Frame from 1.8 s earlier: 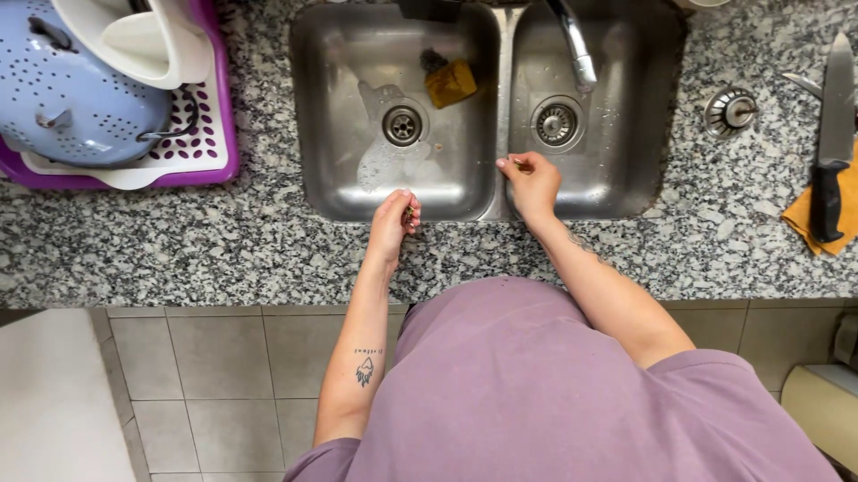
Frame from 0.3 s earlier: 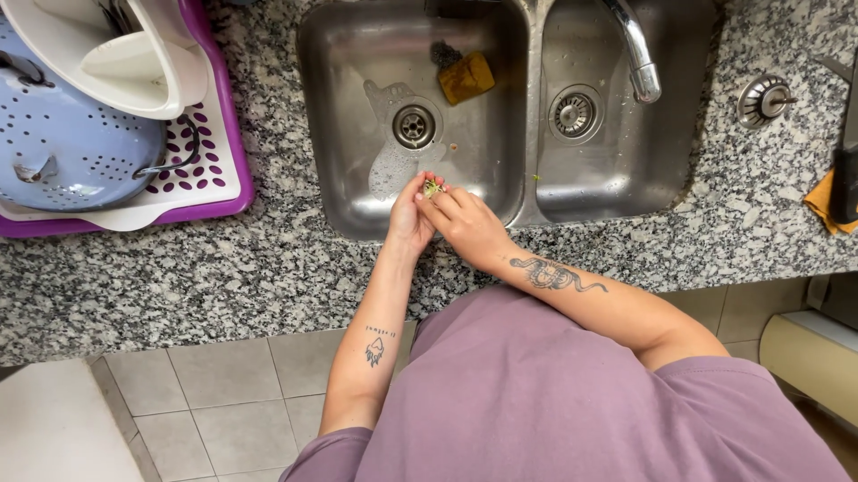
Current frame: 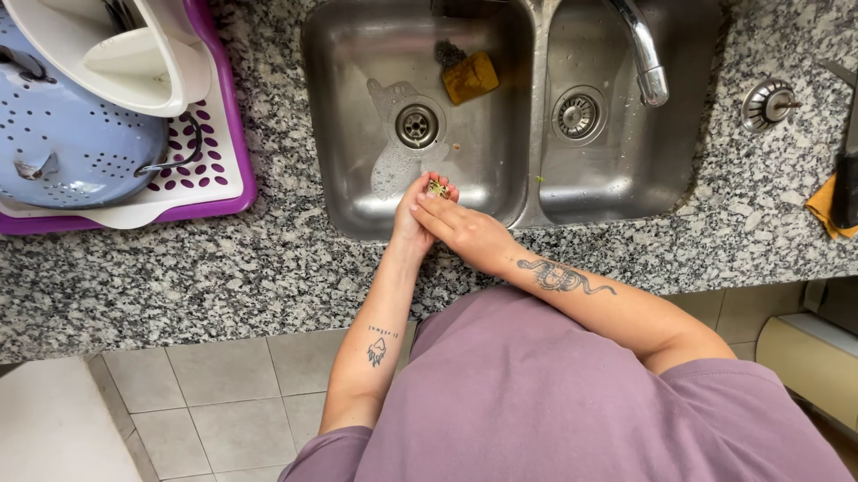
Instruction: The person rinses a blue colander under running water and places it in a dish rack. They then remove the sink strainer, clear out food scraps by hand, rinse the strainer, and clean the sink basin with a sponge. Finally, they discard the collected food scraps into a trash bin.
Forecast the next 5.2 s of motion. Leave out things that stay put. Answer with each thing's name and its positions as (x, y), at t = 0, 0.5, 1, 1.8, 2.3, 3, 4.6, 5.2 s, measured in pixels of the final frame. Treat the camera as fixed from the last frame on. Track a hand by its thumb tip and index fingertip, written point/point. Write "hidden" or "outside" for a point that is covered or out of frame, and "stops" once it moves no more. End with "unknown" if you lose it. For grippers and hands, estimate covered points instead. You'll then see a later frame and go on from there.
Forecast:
green food scraps: (437, 187) (393, 184) (377, 186) (391, 202) (418, 230) (506, 195) (461, 212) (476, 201)
left hand: (427, 174)/(436, 178) (379, 167)/(390, 169) (363, 170)/(375, 174) (377, 183)/(389, 188) (404, 213)/(416, 215) (501, 181)/(513, 185) (452, 194)/(461, 197) (469, 182)/(476, 185)
right hand: (436, 222)/(418, 210) (453, 153)/(447, 144) (437, 135)/(436, 138) (502, 154)/(503, 158) (526, 178)/(536, 187) (543, 223)/(540, 224) outside (606, 80)/(609, 73)

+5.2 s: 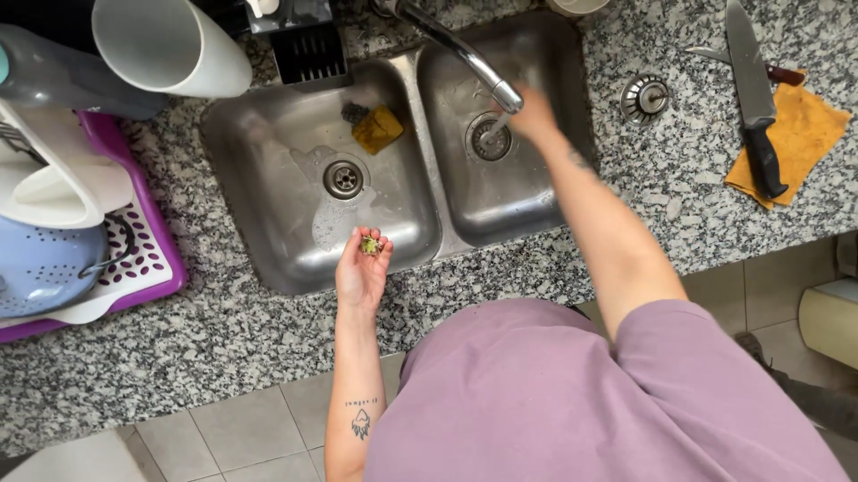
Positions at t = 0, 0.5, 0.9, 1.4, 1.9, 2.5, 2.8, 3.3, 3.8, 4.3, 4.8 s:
green food scraps: (370, 245) (365, 238) (371, 249) (368, 256) (364, 259) (367, 249) (368, 249) (370, 243) (373, 248) (369, 258) (345, 269)
metal sink strainer: (489, 138) (482, 141) (467, 123) (492, 127) (494, 167) (503, 128) (497, 130) (497, 132) (492, 137) stops
left hand: (360, 229)/(366, 231) (351, 225)/(360, 226) (354, 234)/(367, 236) (351, 241)/(363, 242) (348, 243)/(360, 244) (351, 235)/(362, 236) (352, 233)/(364, 235) (353, 228)/(364, 229) (362, 232)/(370, 234) (354, 244)/(365, 244) (333, 256)/(343, 255)
right hand: (492, 107)/(496, 100) (487, 107)/(494, 127) (473, 137)/(479, 128) (501, 140)/(499, 141) (499, 180)/(500, 176) (506, 144)/(506, 137) (497, 154)/(498, 152) (492, 153)/(492, 155) (453, 22)/outside (402, 187)/(387, 153) (536, 259)/(530, 250)

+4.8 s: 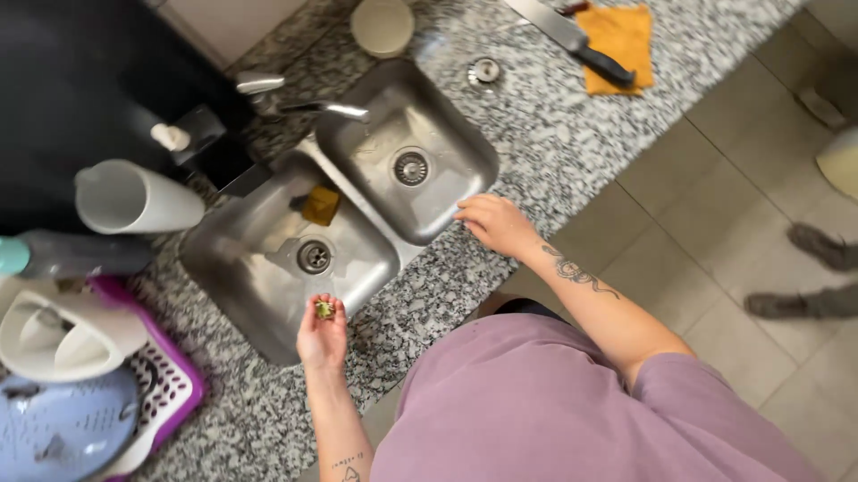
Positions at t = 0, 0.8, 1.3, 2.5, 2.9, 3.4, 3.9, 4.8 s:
green food scraps: (324, 309) (360, 250) (338, 231) (325, 260) (288, 322) (295, 305) (422, 193) (361, 334)
left hand: (310, 303)/(316, 298) (350, 238)/(358, 234) (329, 221)/(332, 220) (313, 252)/(317, 246) (274, 319)/(277, 311) (282, 298)/(284, 290) (415, 180)/(419, 175) (345, 335)/(347, 324)
right hand: (468, 223)/(459, 219) (571, 254)/(558, 250) (585, 260)/(573, 253) (566, 263)/(559, 255) (511, 258)/(503, 251) (515, 241)/(507, 235) (661, 221)/(649, 214) (551, 196)/(538, 192)

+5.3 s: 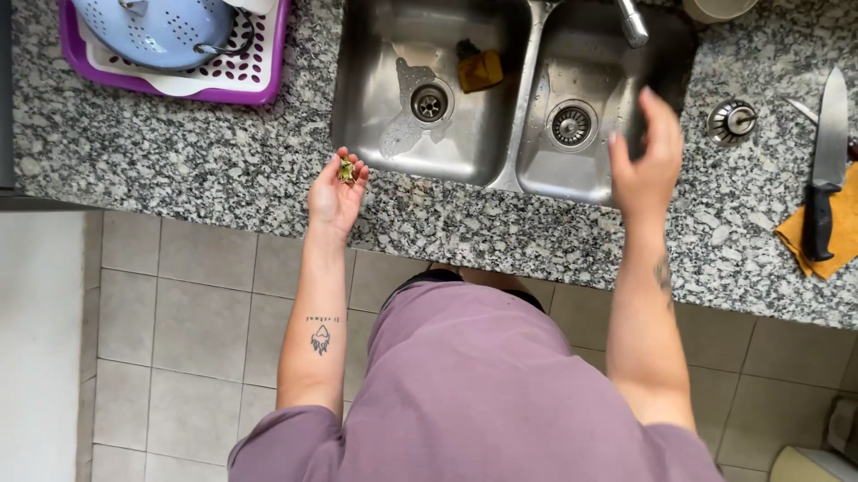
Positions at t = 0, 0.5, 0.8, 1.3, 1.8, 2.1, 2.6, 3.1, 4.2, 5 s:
green food scraps: (347, 171) (298, 178) (278, 131) (274, 104) (275, 102) (282, 98) (268, 103) (267, 107) (271, 101) (249, 130)
yellow sponge with steel scourer: (479, 70) (479, 70) (479, 70) (479, 70) (479, 70) (471, 70) (380, 156) (499, 144) (485, 91) hidden
chrome faucet spout: (630, 19) (546, 3) outside (505, 2) stops
left hand: (334, 156)/(344, 151) (284, 166)/(292, 160) (269, 115)/(278, 113) (264, 92)/(274, 88) (265, 88)/(275, 83) (272, 85)/(283, 82) (258, 89)/(269, 87) (257, 93)/(268, 92) (264, 87)/(272, 85) (240, 114)/(247, 111)
right hand: (613, 133)/(638, 97) (517, 35)/outside outside outside unknown

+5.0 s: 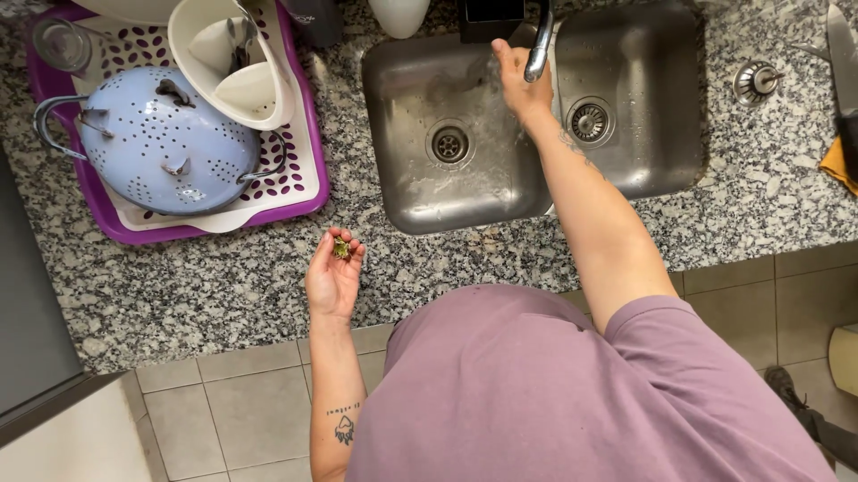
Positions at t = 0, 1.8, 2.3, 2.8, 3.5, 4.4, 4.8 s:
green food scraps: (342, 248) (339, 235) (340, 238) (324, 244) (326, 241) (332, 232) (335, 239)
yellow sponge with steel scourer: hidden (545, 84) outside outside outside (492, 4) (492, 4)
translucent white plastic pitcher: (399, 16) (399, 16) (399, 16) (399, 16) (399, 16) (399, 16) outside
left hand: (328, 236)/(335, 231) (328, 223)/(335, 218) (325, 225)/(333, 219) (312, 232)/(318, 226) (311, 230)/(318, 225) (321, 220)/(328, 215) (320, 226)/(330, 220)
right hand: (498, 41)/(509, 77) (527, 95)/(547, 73) outside unknown

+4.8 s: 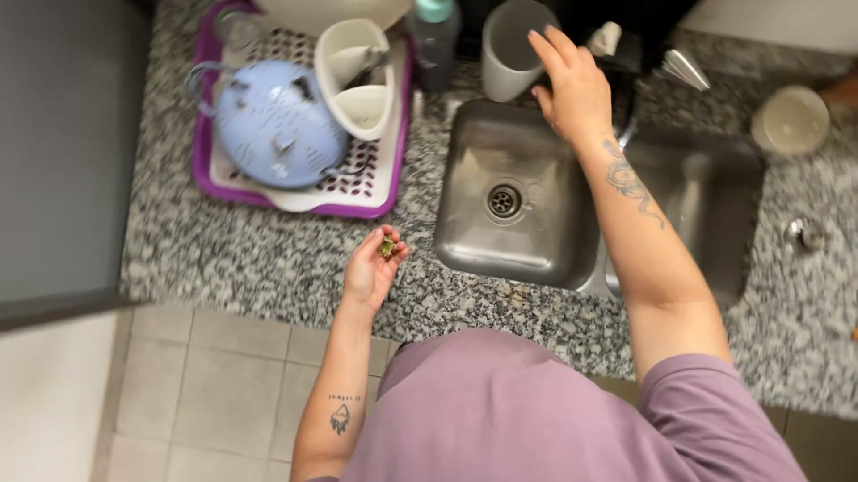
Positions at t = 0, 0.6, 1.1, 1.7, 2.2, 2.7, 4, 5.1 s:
green food scraps: (387, 248) (276, 228) (159, 22) outside (197, 21) (168, 79) (472, 329) outside
translucent white plastic pitcher: (516, 48) (472, 175) outside outside outside (227, 10) hidden hidden
left hand: (380, 232)/(390, 231) (268, 213)/(278, 209) outside outside outside (157, 59)/(166, 56) (479, 313)/(488, 318) outside
right hand: (543, 88)/(539, 48) (518, 200)/(505, 202) outside/(270, 7) outside (210, 10)/outside (221, 72)/outside outside outside

